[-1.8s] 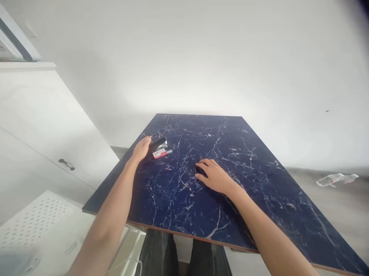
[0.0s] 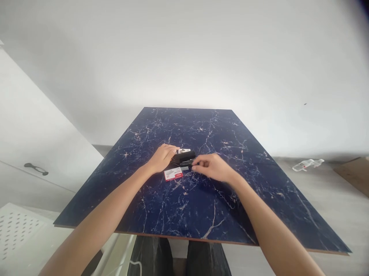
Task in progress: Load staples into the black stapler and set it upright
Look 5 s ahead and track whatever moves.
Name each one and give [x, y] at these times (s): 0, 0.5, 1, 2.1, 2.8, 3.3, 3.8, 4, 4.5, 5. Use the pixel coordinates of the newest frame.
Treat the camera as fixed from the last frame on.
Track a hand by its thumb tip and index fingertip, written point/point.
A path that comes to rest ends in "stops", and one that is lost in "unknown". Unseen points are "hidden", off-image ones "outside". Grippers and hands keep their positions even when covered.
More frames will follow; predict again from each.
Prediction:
strip of staples: [185, 169] [201, 153] [206, 151] [199, 163] [199, 164] [197, 164] [195, 164] [195, 165] [201, 161] [204, 155]
left hand: [175, 149]/[181, 150] [176, 150]/[181, 150] [182, 165]/[185, 157] [182, 164]/[185, 156] [182, 164]/[185, 156] [182, 164]/[185, 156] [182, 164]/[185, 155] [182, 164]/[185, 155] [182, 162]/[183, 154] [179, 159]/[181, 152]
right hand: [195, 168]/[194, 167] [203, 155]/[204, 160] [204, 154]/[209, 155] [199, 166]/[200, 165] [200, 167]/[199, 164] [201, 165]/[199, 164] [200, 166]/[196, 167] [199, 168]/[197, 172] [207, 161]/[206, 161] [198, 165]/[197, 159]

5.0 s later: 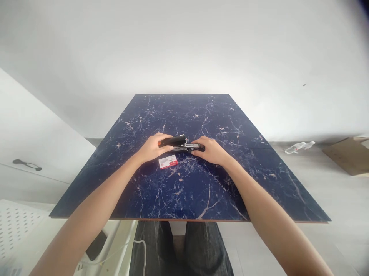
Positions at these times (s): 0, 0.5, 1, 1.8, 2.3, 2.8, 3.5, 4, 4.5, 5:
black stapler: [175, 143] [175, 144] [177, 145] [177, 146] [177, 146] [178, 145] [188, 146] stops
red and white staple box: [168, 162] [168, 162] [168, 162] [168, 162] [168, 162] [168, 162] [173, 170] [167, 152] [177, 157] [177, 157]
red and white staple box: hidden hidden hidden hidden hidden [162, 142] [162, 142] [162, 142] [163, 142] [162, 149]
strip of staples: [199, 141] [203, 136] [198, 139] [191, 148] hidden hidden hidden hidden hidden hidden
left hand: [173, 146]/[175, 139] [174, 149]/[175, 140] [176, 149]/[177, 141] [176, 150]/[177, 142] [175, 151]/[178, 141] [169, 152]/[171, 139] [187, 161]/[189, 140] [173, 160]/[174, 147] [170, 149]/[172, 141] [162, 158]/[167, 143]
right hand: [193, 152]/[191, 146] [203, 137]/[204, 137] [198, 141]/[198, 140] [194, 150]/[193, 149] [197, 150]/[198, 151] [199, 159]/[196, 156] [198, 149]/[195, 149] [198, 150]/[194, 148] [197, 151]/[195, 150] [198, 152]/[195, 152]

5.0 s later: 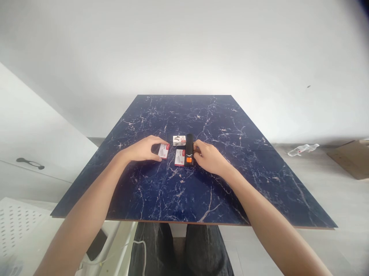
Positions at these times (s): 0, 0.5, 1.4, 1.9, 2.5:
black stapler: [189, 149] [189, 150] [190, 150] [190, 150] [238, 135]
red and white staple box: [180, 157] [180, 157] [180, 157] [177, 165] [234, 149]
red and white staple box: [164, 150] [179, 157] [181, 156] [181, 156] [231, 142]
white staple box with picture: [179, 140] [179, 140] [181, 141] [181, 142] [228, 133]
left hand: [163, 160]/[169, 144] [181, 169]/[185, 143] [178, 143]/[182, 142] [178, 170]/[182, 143] [230, 155]/[229, 131]
right hand: [199, 153]/[197, 153] [199, 153]/[197, 154] [199, 153]/[198, 153] [190, 149]/[191, 142] [240, 139]/[239, 133]

